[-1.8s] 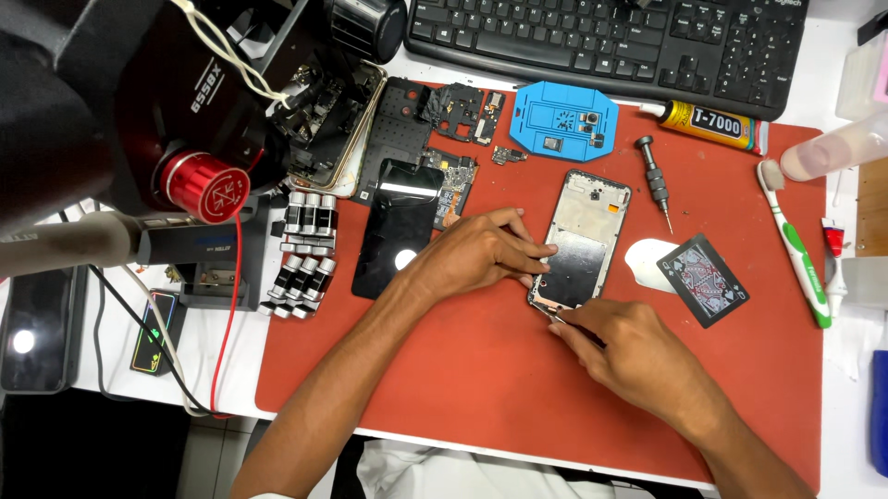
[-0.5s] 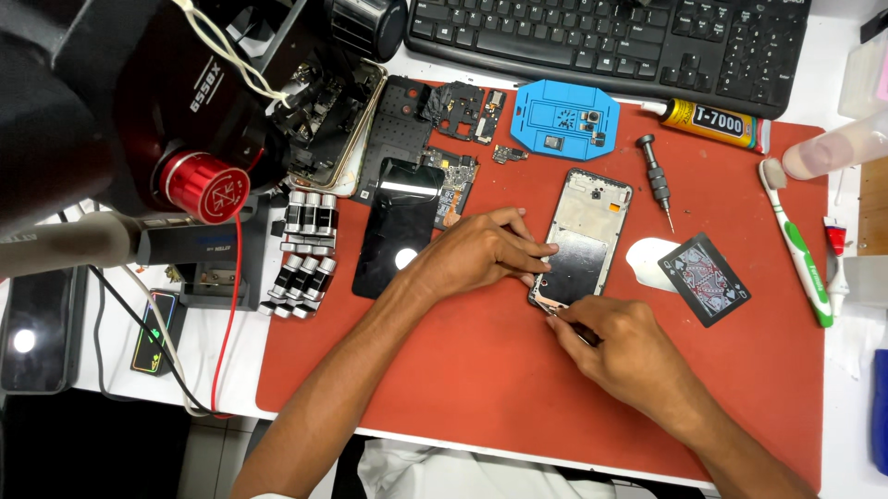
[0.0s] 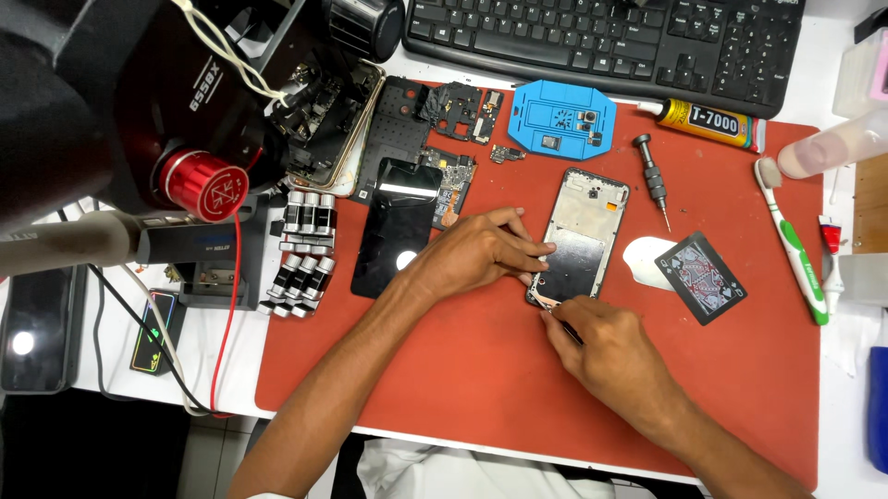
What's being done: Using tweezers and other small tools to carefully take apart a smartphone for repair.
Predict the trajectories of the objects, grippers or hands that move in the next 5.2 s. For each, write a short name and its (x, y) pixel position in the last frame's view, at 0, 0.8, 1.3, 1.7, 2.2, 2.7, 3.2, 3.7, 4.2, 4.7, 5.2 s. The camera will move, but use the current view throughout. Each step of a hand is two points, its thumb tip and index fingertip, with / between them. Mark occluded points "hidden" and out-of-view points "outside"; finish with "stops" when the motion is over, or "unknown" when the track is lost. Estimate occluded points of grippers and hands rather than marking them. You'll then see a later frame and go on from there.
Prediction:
opened smartphone frame: (577, 243) (579, 246) (583, 245) (580, 246) (580, 246) (580, 246) (580, 246) (580, 246) (583, 247) (584, 257) (603, 281)
metal tweezers: (572, 333) (631, 311) (609, 292) (608, 294) (610, 295) (608, 292) (603, 291) (647, 260) (678, 245) (689, 244) (733, 242)
left hand: (533, 272)/(548, 266) (518, 300)/(535, 296) (530, 292)/(535, 298) (498, 292)/(524, 285) (482, 208)/(493, 204) (506, 211)/(512, 214) (538, 248)/(552, 250) (504, 193)/(489, 205) (539, 264)/(569, 258) (538, 264)/(604, 258) (556, 301)/(626, 252)
right hand: (547, 318)/(550, 318) (596, 285)/(596, 291) (587, 277)/(584, 283) (584, 277)/(583, 284) (587, 277)/(585, 278) (584, 275)/(582, 270) (582, 274)/(570, 274) (621, 246)/(615, 245) (645, 234)/(641, 233) (662, 230)/(655, 228) (701, 218)/(695, 214)

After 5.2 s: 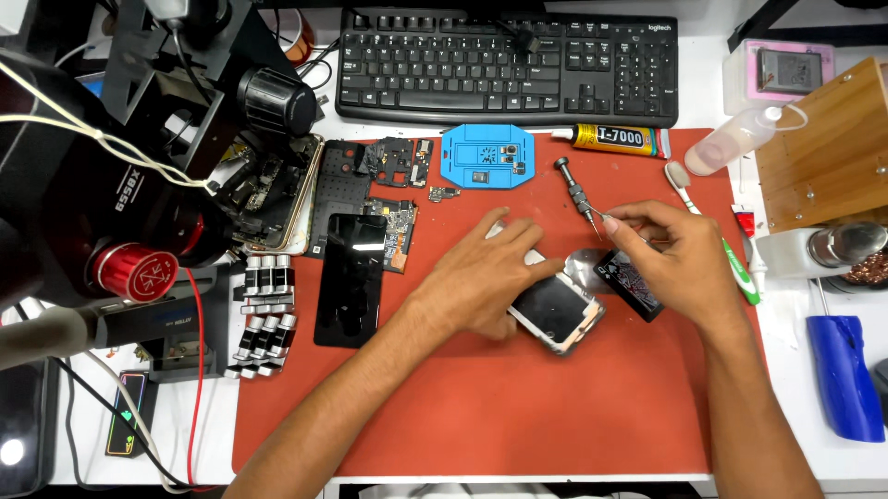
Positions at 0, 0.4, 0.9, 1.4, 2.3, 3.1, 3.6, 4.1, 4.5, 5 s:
opened smartphone frame: (542, 294) (503, 290) (501, 293) (507, 301) stops
metal tweezers: (641, 241) (612, 260) (585, 282) (574, 282) (574, 276) (583, 274) (572, 279) (574, 269) (584, 267) (584, 270)
left hand: (506, 320)/(558, 264) (520, 325)/(483, 261) (520, 326)/(489, 264) (532, 332)/(499, 281) stops
right hand: (610, 224)/(606, 221) (583, 256)/(586, 257) (556, 269)/(565, 267) (556, 267)/(563, 273) (555, 264)/(562, 267) (561, 262)/(567, 261) (559, 266)/(565, 272) (558, 257)/(563, 264) stops

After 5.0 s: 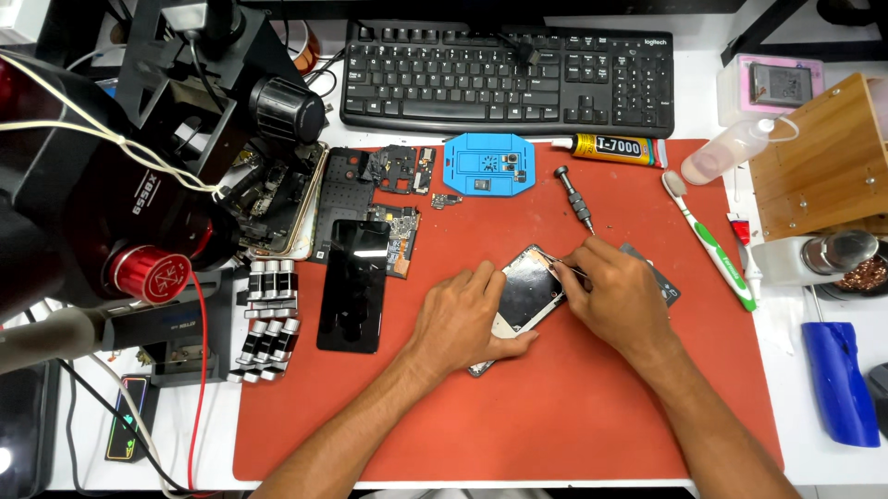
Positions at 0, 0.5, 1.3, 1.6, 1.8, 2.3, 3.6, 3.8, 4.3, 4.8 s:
metal tweezers: (584, 277) (573, 277) (587, 269) (584, 274) (589, 266) (570, 257) (590, 258) (594, 256) (593, 253) (603, 269)
left hand: (532, 336)/(496, 291) (526, 340)/(497, 292) (532, 336)/(496, 291) (532, 335)/(494, 291) (531, 336)/(495, 292) (530, 342)/(499, 294) (440, 230)/(440, 236) (444, 224)/(433, 227) (431, 228)/(432, 218) (547, 332)/(516, 267)
right hand: (562, 264)/(567, 269) (560, 258)/(567, 274) (556, 256)/(560, 264) (544, 266)/(550, 270) (561, 256)/(565, 260) (561, 250)/(566, 257) (565, 253)/(563, 249) (569, 252)/(570, 248) (569, 251)/(570, 246) (572, 267)/(576, 262)

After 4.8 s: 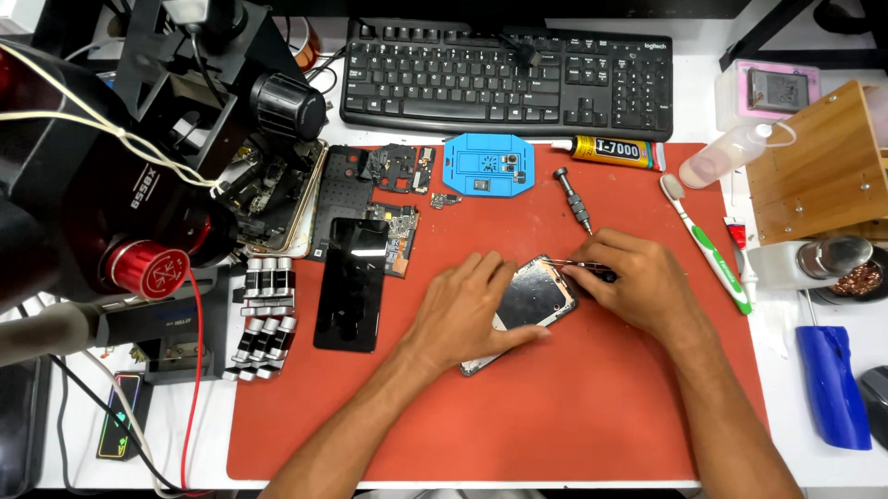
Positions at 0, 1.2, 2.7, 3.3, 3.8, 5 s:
left hand: (546, 332)/(515, 267) (538, 338)/(517, 267) (528, 332)/(515, 263) stops
right hand: (572, 268)/(575, 263) (569, 261)/(580, 264) (572, 263)/(581, 263) (564, 254)/(571, 260) (568, 258)/(575, 257) (565, 252)/(569, 255)

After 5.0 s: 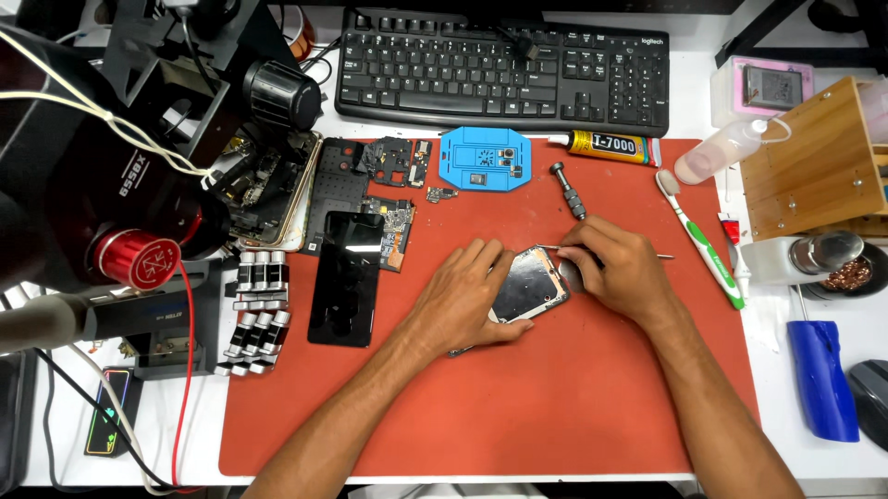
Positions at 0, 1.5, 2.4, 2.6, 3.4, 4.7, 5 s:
right hand: (562, 246)/(565, 250) (551, 262)/(556, 262) (566, 258)/(574, 259) (561, 257)/(569, 257) stops

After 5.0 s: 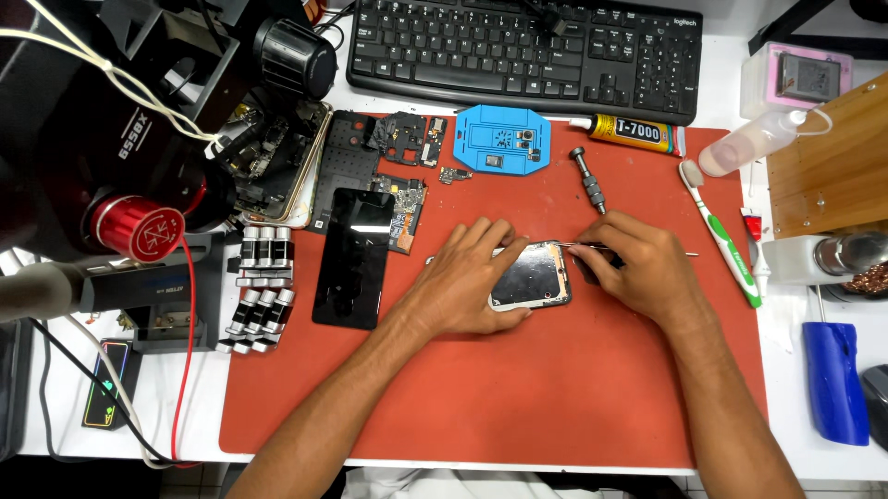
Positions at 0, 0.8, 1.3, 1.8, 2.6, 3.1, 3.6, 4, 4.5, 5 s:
metal tweezers: (612, 251) (609, 250) (609, 250) (609, 251) (610, 252) (596, 268) (590, 268) (612, 252) stops
left hand: (522, 315)/(524, 246) (522, 314)/(525, 244) (524, 315)/(525, 246) (525, 316)/(527, 246) (524, 317)/(526, 246) (529, 276)/(530, 242) (509, 254)/(521, 247) (448, 180)/(438, 195) (438, 202)/(449, 203) (470, 225)/(472, 204)
right hand: (573, 247)/(580, 244) (574, 248)/(579, 242) (573, 246)/(580, 243) (570, 245)/(579, 243) (569, 246)/(575, 247) (552, 261)/(556, 265) (553, 260)/(552, 269) (576, 240)/(574, 246) (579, 243)/(578, 237) (582, 256)/(582, 242)

